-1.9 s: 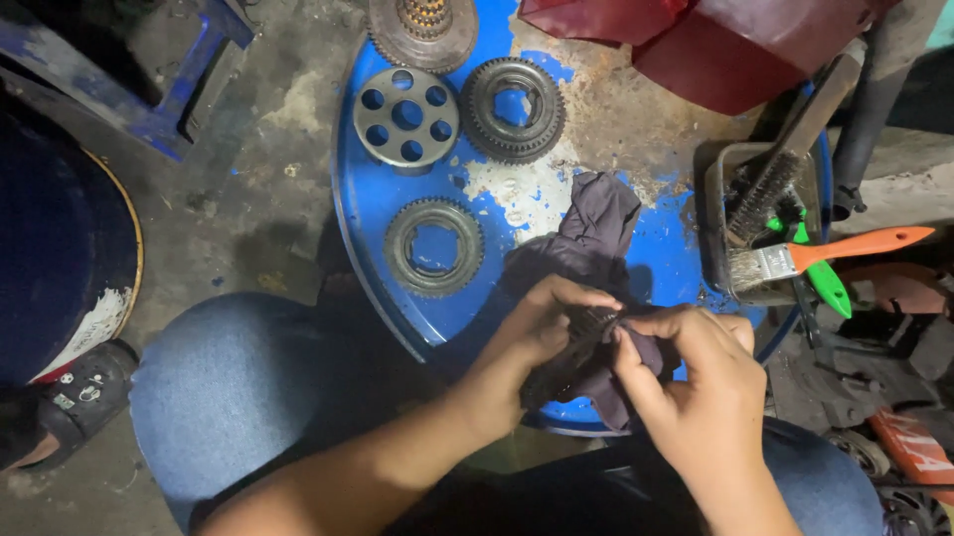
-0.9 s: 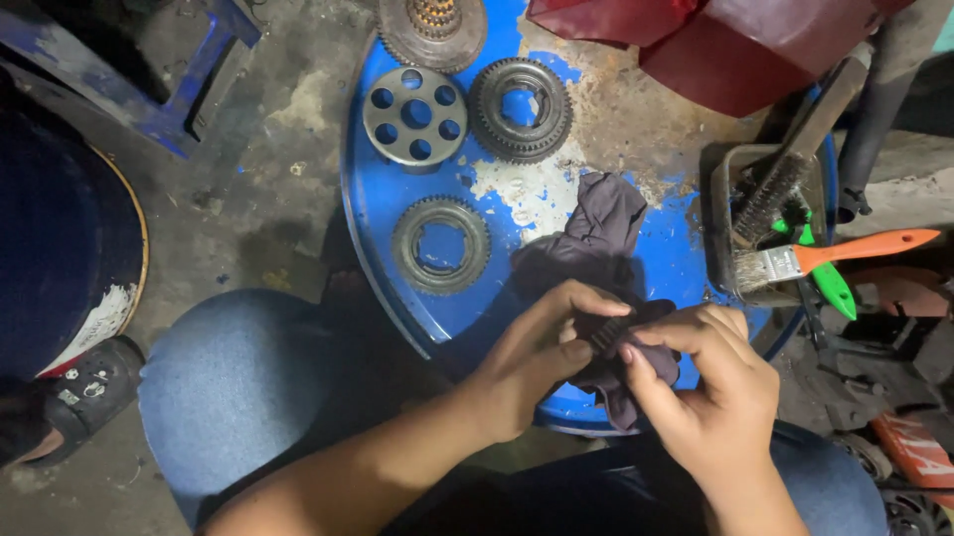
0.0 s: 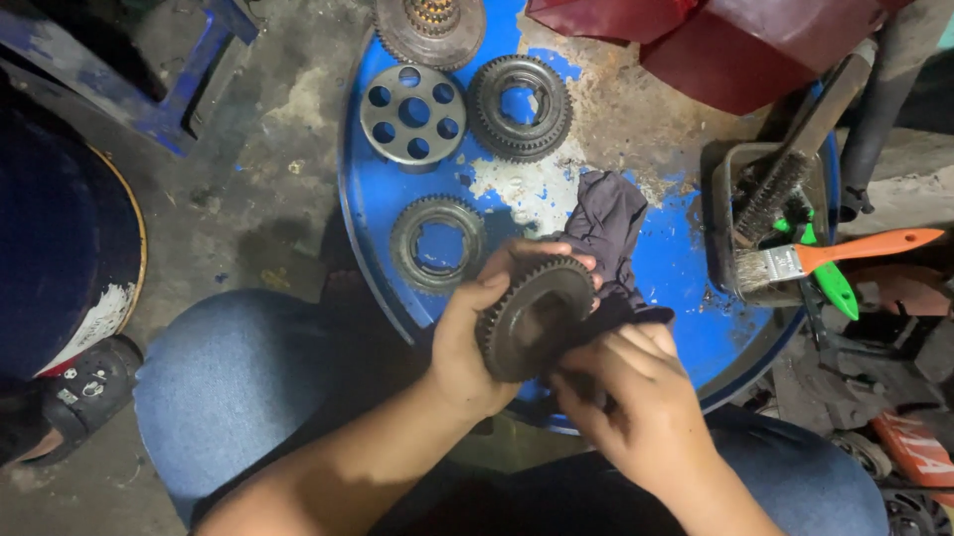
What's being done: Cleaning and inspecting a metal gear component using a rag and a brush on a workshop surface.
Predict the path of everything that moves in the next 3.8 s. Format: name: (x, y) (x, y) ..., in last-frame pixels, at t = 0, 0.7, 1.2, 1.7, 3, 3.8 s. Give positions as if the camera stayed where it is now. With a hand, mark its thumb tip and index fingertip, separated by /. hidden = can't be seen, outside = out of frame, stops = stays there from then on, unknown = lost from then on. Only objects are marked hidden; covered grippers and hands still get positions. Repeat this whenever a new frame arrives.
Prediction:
dark steel ring gear: (537, 317) (585, 351) (597, 343) (585, 358) (569, 348) (452, 342)
dark purple rag: (608, 275) (597, 268) (596, 270) (593, 272) (598, 261) (593, 292)
left hand: (502, 283)/(560, 255) (587, 344)/(608, 317) (588, 351)/(608, 325) (581, 336)/(618, 322) (561, 320)/(596, 300) (401, 292)/(481, 282)
right hand: (552, 377)/(562, 369) (578, 390)/(589, 380) (637, 347)/(642, 349) (633, 339)/(644, 342) (589, 352)/(602, 350) (572, 371)/(582, 368)

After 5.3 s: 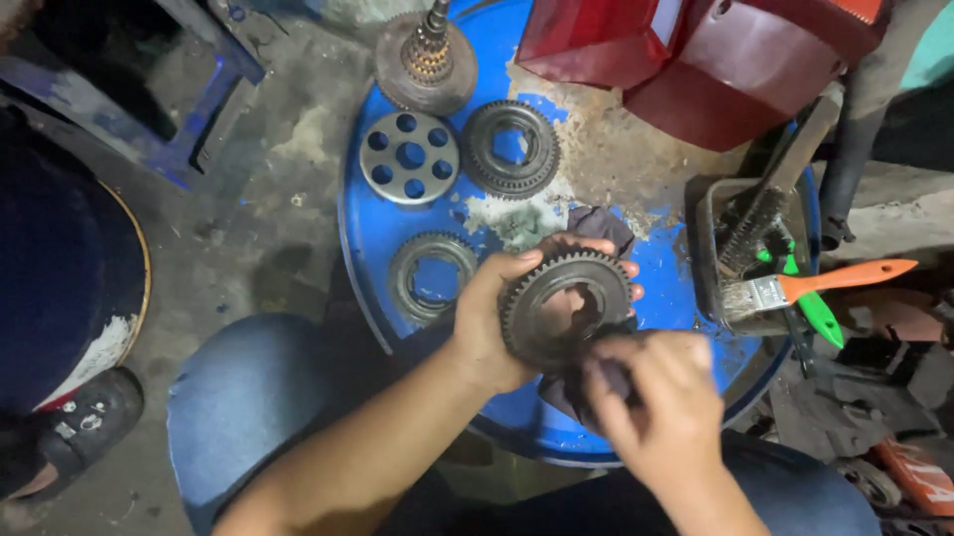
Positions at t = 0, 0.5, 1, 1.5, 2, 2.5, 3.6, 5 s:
dark steel ring gear: (565, 308) (563, 323) (564, 332) (562, 334) (573, 341) (592, 341) (596, 352) (579, 331)
dark purple rag: (593, 365) (606, 243) (606, 245) (603, 243) (596, 376) (593, 260) (593, 255) (615, 347)
left hand: (535, 257)/(603, 251) (526, 278)/(593, 268) (527, 285)/(594, 274) (527, 288)/(595, 274) (560, 306)/(612, 289) (598, 361)/(623, 317) (602, 371)/(633, 324) (544, 303)/(598, 274)
right hand: (593, 368)/(597, 355) (568, 395)/(568, 379) (567, 401)/(572, 382) (590, 394)/(587, 372) (613, 357)/(621, 347) (593, 379)/(601, 388) (594, 383)/(609, 377) (816, 288)/(805, 303)

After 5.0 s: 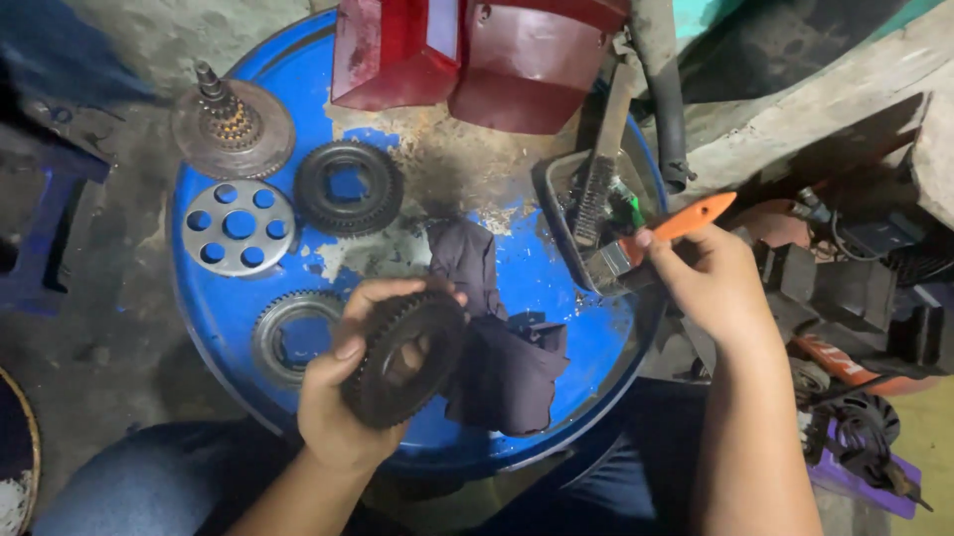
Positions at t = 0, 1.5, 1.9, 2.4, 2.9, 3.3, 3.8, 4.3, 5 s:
dark steel ring gear: (405, 359) (392, 358) (389, 359) (385, 355) (373, 353) (380, 345) (354, 353) (343, 359) (377, 341)
orange-handled paintbrush: (656, 238) (731, 224) (685, 223) (654, 246) (500, 360) (482, 375) (490, 394) (496, 375) (608, 253)
left hand: (355, 347)/(416, 296) (347, 335)/(408, 293) (343, 332)/(406, 290) (343, 333)/(401, 291) (320, 325)/(395, 285) (317, 304)/(385, 280) (279, 336)/(365, 283) (241, 346)/(367, 284) (264, 284)/(368, 274)
right hand: (645, 236)/(645, 250) (739, 196)/(729, 202) (702, 203)/(695, 201) (700, 218)/(683, 225) (595, 324)/(583, 313) (607, 336)/(600, 319) (646, 340)/(629, 332) (707, 311)/(687, 306) (708, 195)/(696, 194)

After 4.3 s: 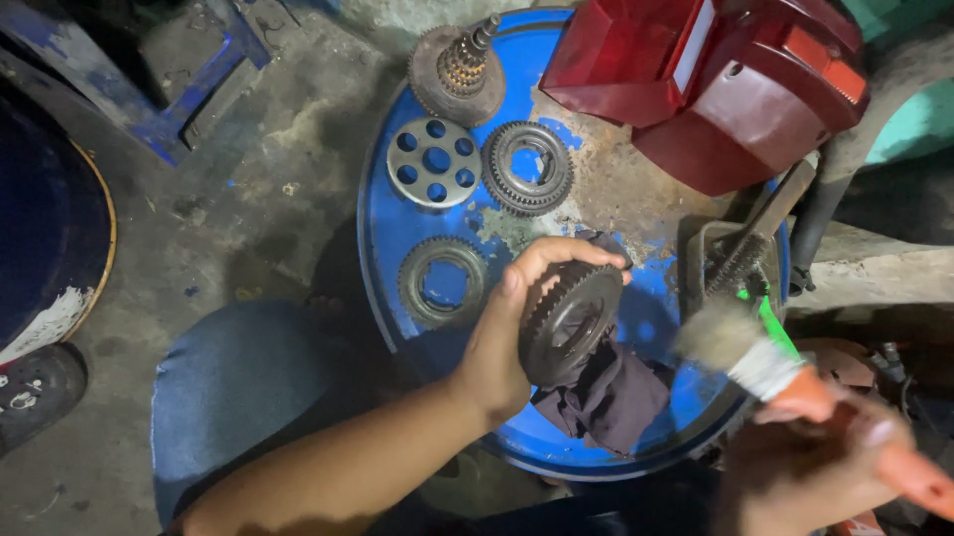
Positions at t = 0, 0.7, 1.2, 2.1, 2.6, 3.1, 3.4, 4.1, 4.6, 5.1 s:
dark steel ring gear: (571, 322) (571, 318) (577, 333) (583, 340) (576, 304) (594, 305) (600, 316) (616, 323) (617, 312) (621, 307)
dark purple rag: (610, 384) (610, 384) (610, 384) (610, 384) (590, 376) (598, 374) (585, 380) (592, 385) stops
orange-handled paintbrush: (820, 402) (815, 335) (815, 327) (784, 318) stops
left hand: (508, 272)/(601, 266) (484, 224)/(600, 257) (462, 226)/(628, 292) (512, 306)/(653, 319) (519, 245)/(619, 263) (610, 307)/(634, 286) (616, 324)/(637, 298) (628, 333)/(646, 308) (631, 314)/(647, 297) (634, 314)/(655, 295)
right hand: (881, 427)/(837, 414) (861, 320)/(843, 314) (903, 332)/(888, 333) (886, 323)/(906, 312) (610, 399)/(609, 367) (614, 364)/(627, 349) (587, 370)/(593, 358) (607, 359)/(613, 358) (614, 351)/(618, 344) (611, 354)/(614, 352)

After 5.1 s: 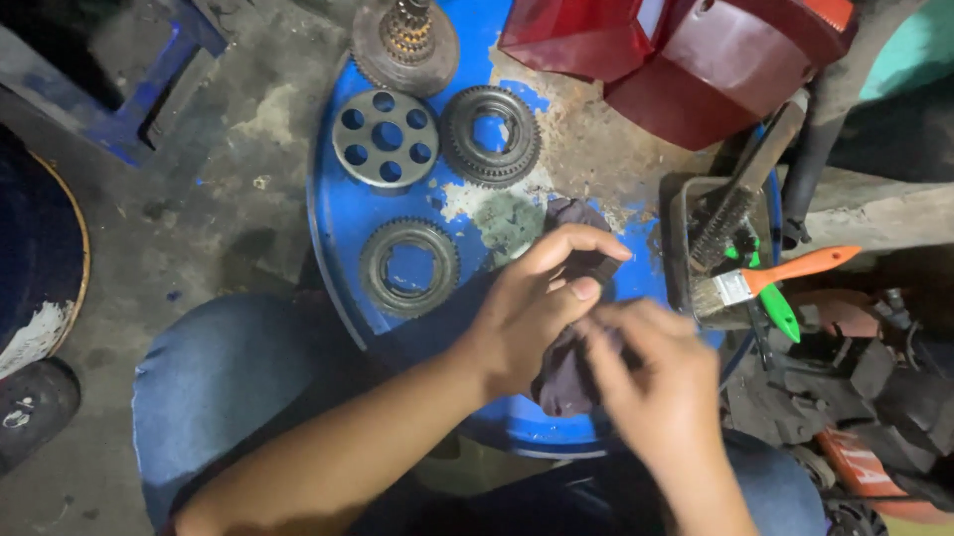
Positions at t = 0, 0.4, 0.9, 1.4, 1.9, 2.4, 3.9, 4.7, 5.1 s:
dark steel ring gear: (581, 278) (593, 285) (600, 297) (595, 291) (589, 307) (586, 287) (578, 293) (578, 305) (589, 323)
dark purple rag: (569, 362) (569, 370) (568, 372) (575, 360) (569, 361) (560, 351) (555, 363) (599, 356) (579, 233)
left hand: (591, 285)/(620, 262) (599, 294)/(632, 266) (614, 306)/(641, 279) (596, 290)/(634, 268) (594, 290)/(631, 271) (605, 285)/(629, 245) (590, 309)/(628, 262) (592, 332)/(628, 260) (612, 357)/(638, 279)
right hand: (583, 328)/(587, 326) (589, 330)/(594, 330) (587, 346)/(585, 348) (607, 357)/(601, 342) (606, 344)/(607, 335) (605, 331)/(605, 325) (585, 352)/(579, 339) (631, 332)/(630, 330) (616, 330)/(620, 319)

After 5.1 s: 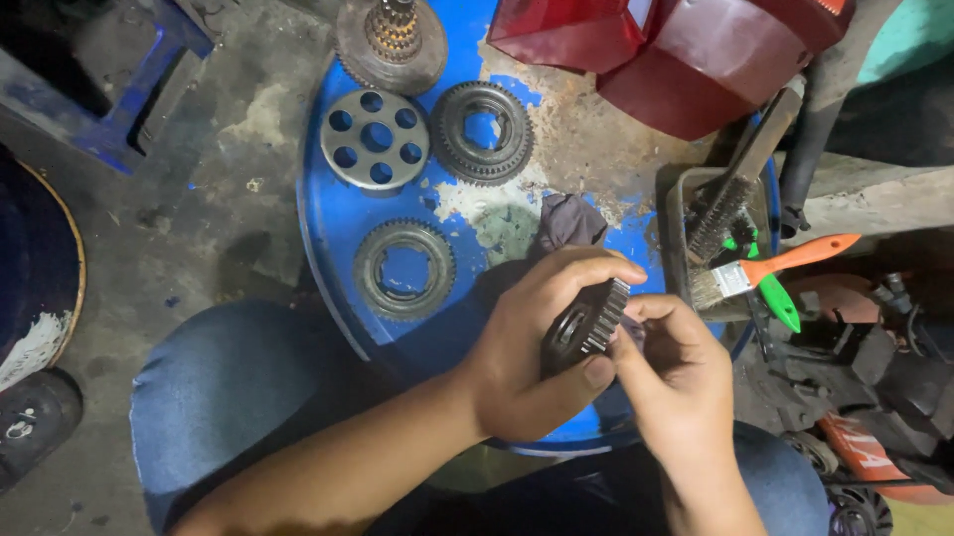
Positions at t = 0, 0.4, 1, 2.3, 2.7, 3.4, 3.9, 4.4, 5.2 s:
dark steel ring gear: (586, 326) (590, 324) (590, 319) (582, 295) (591, 326) (585, 315) (582, 310) (577, 306) (581, 291)
dark purple rag: (574, 235) (574, 234) (574, 236) (578, 233) (575, 237) (575, 237) (575, 236) (576, 230) (570, 359)
left hand: (609, 362)/(636, 279) (605, 359)/(637, 280) (609, 346)/(635, 280) (588, 317)/(617, 262) (611, 359)/(636, 285) (595, 348)/(624, 275) (597, 328)/(626, 271) (591, 321)/(623, 263) (584, 308)/(623, 262)
right hand: (615, 328)/(619, 317) (581, 350)/(591, 354) (580, 348)/(586, 346) (579, 349)/(581, 341) (599, 343)/(612, 333) (586, 348)/(595, 340) (584, 339)/(600, 326) (574, 356)/(565, 353) (585, 340)/(587, 333)

